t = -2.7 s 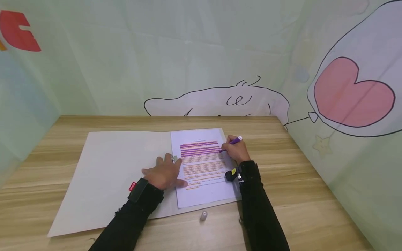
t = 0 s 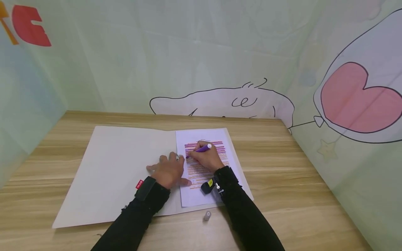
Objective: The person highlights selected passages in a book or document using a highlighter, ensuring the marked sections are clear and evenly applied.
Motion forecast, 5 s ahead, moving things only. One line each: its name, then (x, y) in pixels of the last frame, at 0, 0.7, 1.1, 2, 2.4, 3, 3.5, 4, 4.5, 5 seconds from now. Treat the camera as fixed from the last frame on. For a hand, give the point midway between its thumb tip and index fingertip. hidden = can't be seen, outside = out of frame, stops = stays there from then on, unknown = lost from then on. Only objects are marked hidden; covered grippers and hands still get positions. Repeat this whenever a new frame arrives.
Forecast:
purple highlighter pen: (200, 151) (202, 150) (204, 150) (208, 149) (210, 148) (212, 148) (213, 148) (215, 147) stops
right hand: (186, 154) (188, 154) (189, 153) (193, 152) (195, 152) (197, 152) (198, 151) (200, 151) stops

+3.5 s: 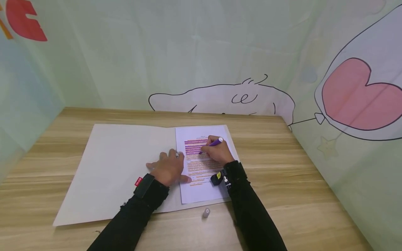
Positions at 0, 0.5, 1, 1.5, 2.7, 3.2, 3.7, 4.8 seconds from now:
purple highlighter pen: (212, 145) (215, 145) (217, 145) (218, 144) (221, 143) (223, 143) (225, 143) (229, 143)
right hand: (198, 149) (200, 148) (202, 148) (203, 148) (206, 147) (208, 147) (210, 147) (214, 147)

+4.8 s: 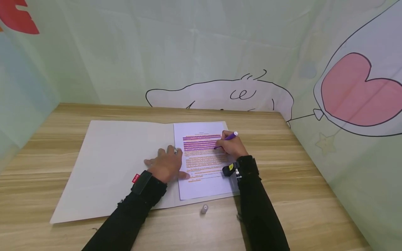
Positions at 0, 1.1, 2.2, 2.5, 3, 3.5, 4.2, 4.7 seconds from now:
purple highlighter pen: (227, 139) (231, 139) (235, 139) (237, 139) (242, 138) (203, 141) (200, 144) (199, 145)
right hand: (212, 143) (215, 143) (220, 142) (222, 142) (225, 139) (189, 143) (184, 148) (183, 149)

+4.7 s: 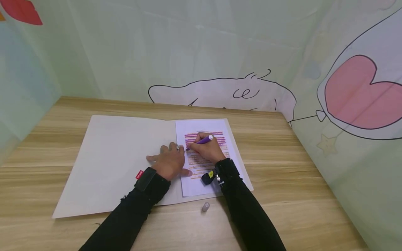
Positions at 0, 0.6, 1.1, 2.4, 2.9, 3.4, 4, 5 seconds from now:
purple highlighter pen: (201, 143) (203, 142) (204, 142) (208, 140) (210, 141) (212, 140) (214, 140) (218, 140)
right hand: (185, 146) (187, 146) (188, 146) (193, 145) (195, 144) (197, 144) (199, 143) (203, 143)

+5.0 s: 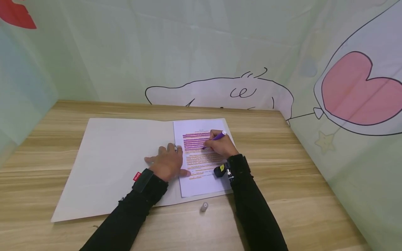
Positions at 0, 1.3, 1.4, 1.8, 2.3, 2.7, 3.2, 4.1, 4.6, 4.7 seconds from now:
purple highlighter pen: (215, 139) (220, 139) (220, 139) (222, 138) (225, 138) (227, 138) (228, 138) (231, 137) stops
right hand: (201, 143) (204, 143) (205, 143) (207, 143) (209, 142) (211, 142) (212, 142) (215, 142) stops

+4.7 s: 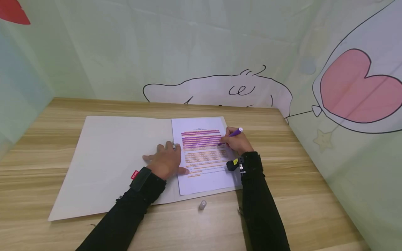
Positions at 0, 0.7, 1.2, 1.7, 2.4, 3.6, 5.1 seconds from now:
purple highlighter pen: (232, 135) (234, 136) (237, 136) (242, 135) (199, 140) (199, 140) (203, 139)
right hand: (216, 140) (218, 139) (220, 140) (223, 136) (183, 144) (183, 146) (188, 145)

